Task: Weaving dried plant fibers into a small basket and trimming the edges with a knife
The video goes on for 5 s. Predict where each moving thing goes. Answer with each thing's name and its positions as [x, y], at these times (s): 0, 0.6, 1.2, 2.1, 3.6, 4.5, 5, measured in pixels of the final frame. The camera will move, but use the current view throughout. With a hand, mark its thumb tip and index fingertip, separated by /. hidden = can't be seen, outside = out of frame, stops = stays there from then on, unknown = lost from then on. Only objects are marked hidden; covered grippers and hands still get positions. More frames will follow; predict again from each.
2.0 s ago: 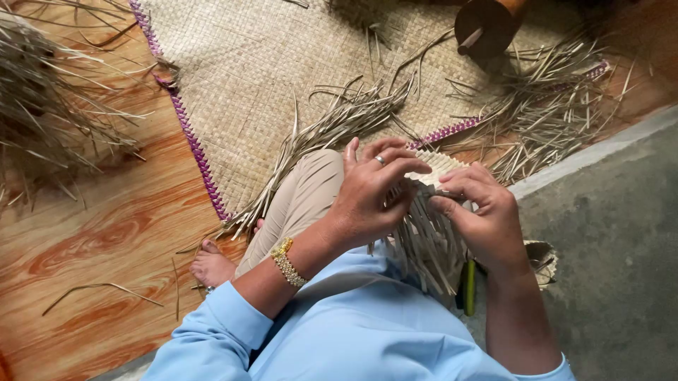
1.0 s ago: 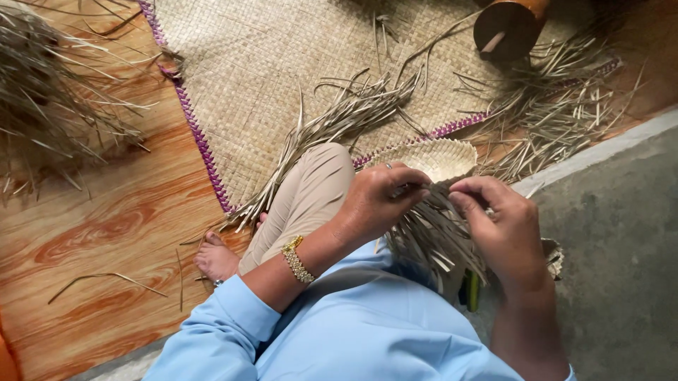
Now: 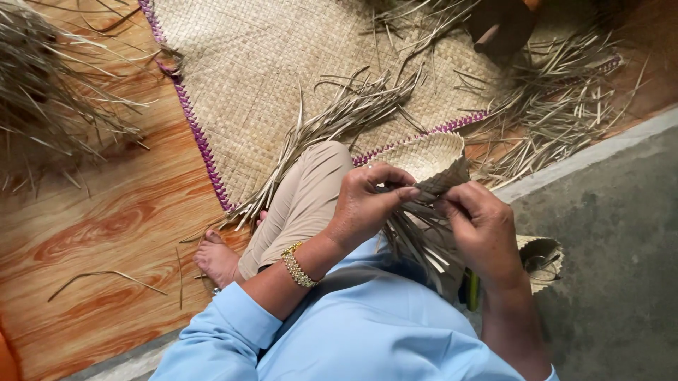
left hand: [420, 194]/[416, 183] [426, 193]/[424, 186] [435, 200]/[434, 192] [427, 179]/[426, 178] [398, 203]/[414, 178] [418, 197]/[417, 194] [416, 195]/[419, 191]
right hand: [439, 202]/[442, 207] [454, 206]/[468, 191] [440, 206]/[445, 197] [432, 198]/[434, 182] [448, 195]/[450, 180] [441, 198]/[443, 185] [443, 193]/[441, 185]

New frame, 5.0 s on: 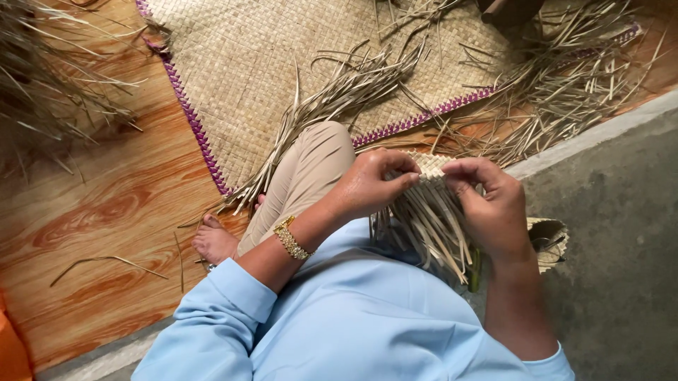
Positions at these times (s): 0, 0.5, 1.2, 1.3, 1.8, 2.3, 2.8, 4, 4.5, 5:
left hand: [417, 180]/[419, 175] [406, 162]/[408, 161] [408, 172]/[408, 166] [408, 168]/[408, 164] [403, 166]/[402, 166] [421, 163]/[413, 164] [417, 187]/[416, 191] [462, 196]/[457, 195] [503, 202]/[517, 187] [545, 195]/[544, 185]
right hand: [445, 177]/[443, 169] [443, 197]/[447, 189] [431, 193]/[436, 189] [429, 195]/[434, 189] [426, 198]/[430, 200] [443, 199]/[446, 187] [434, 216]/[434, 208] [483, 239]/[479, 234] [546, 225]/[542, 224] [567, 229]/[569, 226]

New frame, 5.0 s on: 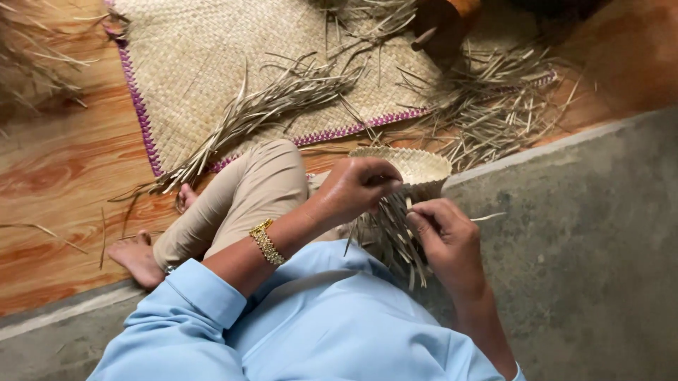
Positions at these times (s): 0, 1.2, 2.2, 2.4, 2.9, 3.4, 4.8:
left hand: [399, 183]/[401, 176] [363, 157]/[375, 153] [384, 177]/[392, 176] [384, 176]/[394, 178] [395, 172]/[397, 169] [383, 170]/[383, 169] [371, 187]/[393, 173]
right hand: [410, 213]/[412, 210] [397, 186]/[395, 181] [394, 207]/[406, 201] [392, 215]/[401, 206] [399, 197]/[397, 205] [390, 206]/[391, 216] [394, 194]/[412, 190]

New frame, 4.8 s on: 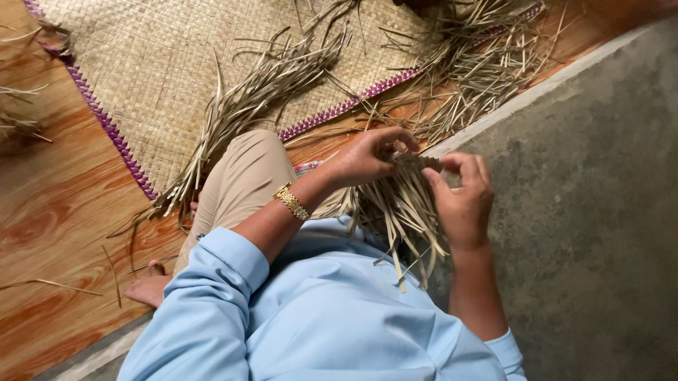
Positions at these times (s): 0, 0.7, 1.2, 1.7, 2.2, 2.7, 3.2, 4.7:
left hand: [397, 169]/[418, 149] [409, 165]/[403, 152] [404, 166]/[401, 158] [395, 161]/[393, 159] [398, 166]/[402, 153] [387, 161]/[384, 153] [386, 155]/[383, 149] [377, 152]/[373, 145]
right hand: [425, 171]/[443, 163] [415, 188]/[415, 186] [410, 191]/[409, 192] [398, 196]/[399, 197] [413, 166]/[416, 152] [393, 182]/[399, 183] [397, 182]/[395, 184] [389, 182]/[390, 181]

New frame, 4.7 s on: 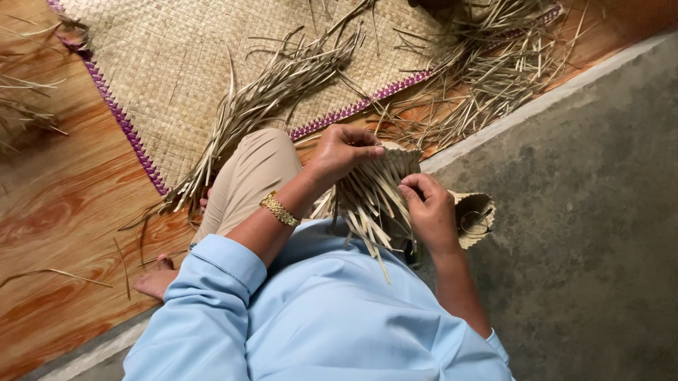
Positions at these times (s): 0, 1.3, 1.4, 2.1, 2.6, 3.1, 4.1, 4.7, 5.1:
left hand: [390, 155]/[385, 147] [418, 146]/[410, 148] [416, 136]/[406, 143] [415, 153]/[373, 159] [415, 172]/[367, 174] [406, 206]/[373, 192] [420, 211]/[397, 184] [393, 176]/[396, 133] [392, 175]/[393, 150]
right hand: [400, 185]/[402, 184] [415, 163]/[420, 152] [426, 161]/[442, 133] [386, 184]/[384, 171] [351, 210]/[367, 187] [369, 199]/[374, 198] [372, 202]/[375, 185] [393, 193]/[398, 180] [399, 193]/[408, 204]

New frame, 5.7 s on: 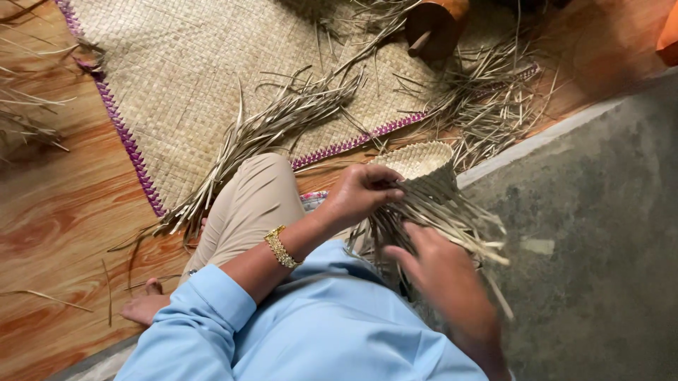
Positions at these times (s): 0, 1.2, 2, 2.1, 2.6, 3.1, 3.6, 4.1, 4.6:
left hand: [403, 198]/[404, 184] [406, 204]/[405, 192] [399, 198]/[397, 188] [398, 199]/[396, 189] [394, 189]/[392, 186] [393, 174]/[397, 179] [391, 194]/[388, 179] [391, 193]/[390, 180] [395, 197]/[394, 192]
right hand: [389, 252]/[406, 224] [422, 215]/[421, 218] [413, 218]/[415, 218] [415, 219]/[415, 218] [427, 208]/[428, 204] [424, 196]/[421, 192] [436, 191]/[442, 179] [413, 203]/[417, 199] [408, 206]/[411, 203]

